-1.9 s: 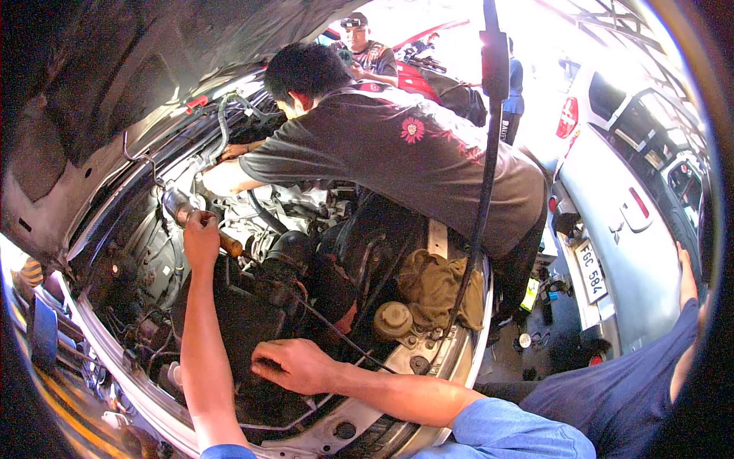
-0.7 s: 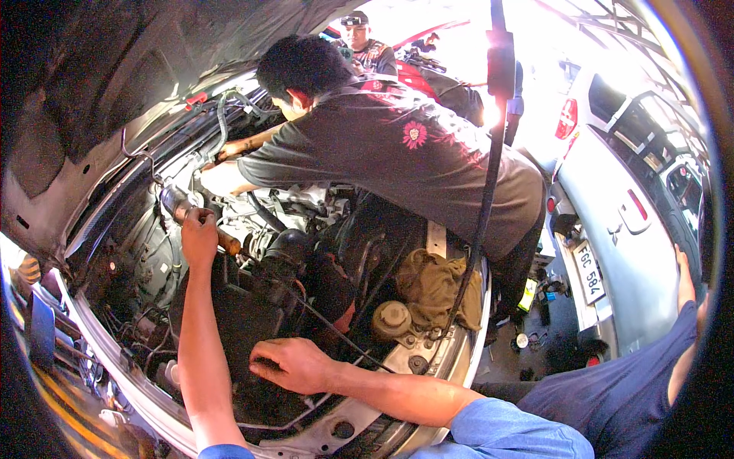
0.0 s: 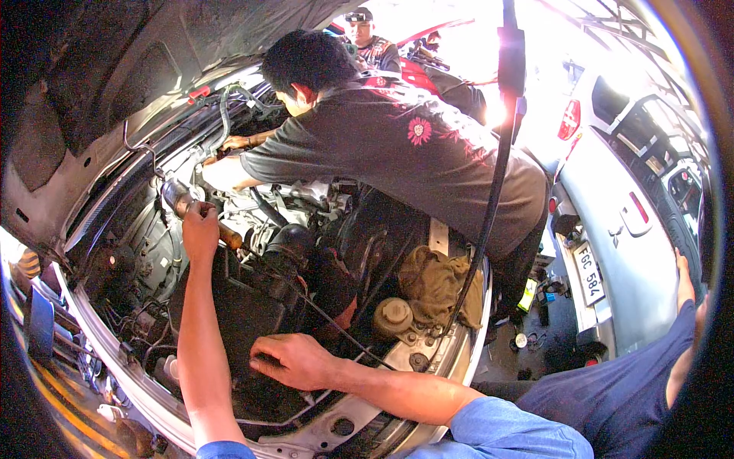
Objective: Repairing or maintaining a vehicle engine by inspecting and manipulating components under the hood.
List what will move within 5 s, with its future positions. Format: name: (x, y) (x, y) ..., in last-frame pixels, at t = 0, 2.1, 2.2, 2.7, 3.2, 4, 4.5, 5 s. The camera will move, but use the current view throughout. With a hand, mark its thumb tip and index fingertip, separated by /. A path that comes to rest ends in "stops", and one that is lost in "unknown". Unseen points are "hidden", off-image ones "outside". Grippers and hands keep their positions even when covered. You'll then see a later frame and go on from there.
left hand: (211, 209)/(208, 207) (210, 210)/(208, 209) (210, 210)/(208, 208) (211, 209)/(209, 208) (221, 206)/(218, 206) (223, 208)/(219, 208) stops
right hand: (254, 365)/(258, 355) (253, 365)/(258, 356) (253, 365)/(258, 356) (253, 365)/(257, 356) (267, 359)/(267, 350) (274, 352)/(274, 348) (277, 365)/(274, 359) (278, 377)/(273, 369)

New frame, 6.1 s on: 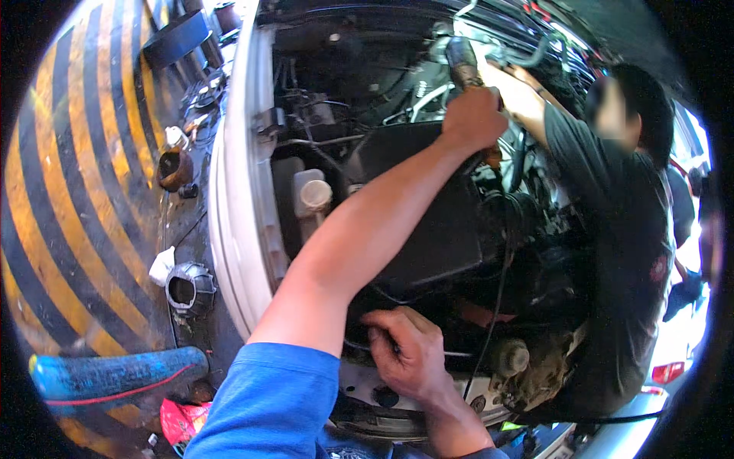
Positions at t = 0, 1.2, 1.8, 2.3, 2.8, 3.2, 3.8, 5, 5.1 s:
left hand: (504, 113)/(492, 108) (389, 97)/(404, 95) (391, 97)/(407, 95) (385, 98)/(402, 94) (385, 102)/(395, 99) (388, 102)/(398, 102) (382, 79)/(394, 70) (384, 76)/(406, 76) (383, 74)/(404, 72)
right hand: (375, 331)/(371, 319) (393, 197)/(406, 195) (360, 141)/(373, 140) (320, 86)/(331, 85) (381, 112)/(391, 109) (395, 66)/(402, 66) (381, 119)/(386, 112) (386, 98)/(386, 93) (387, 98)/(386, 94)

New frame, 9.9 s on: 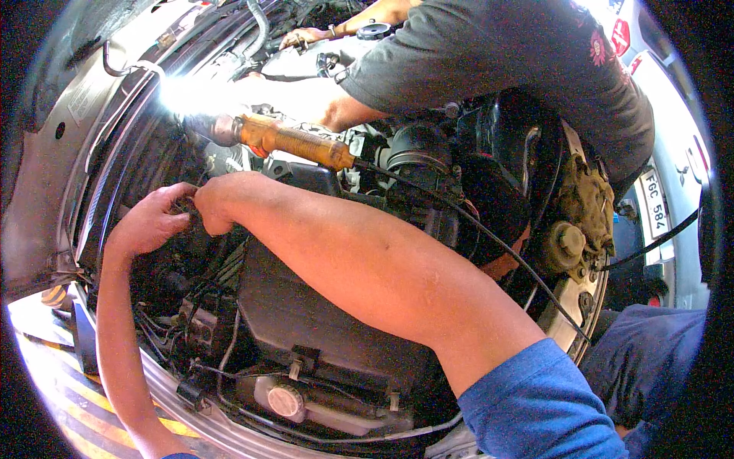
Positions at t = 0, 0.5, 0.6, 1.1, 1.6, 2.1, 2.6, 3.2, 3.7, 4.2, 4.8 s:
right hand: (217, 235)/(212, 221) (220, 238)/(214, 220) (220, 238)/(213, 220) (222, 231)/(216, 220) (230, 222)/(227, 220) stops

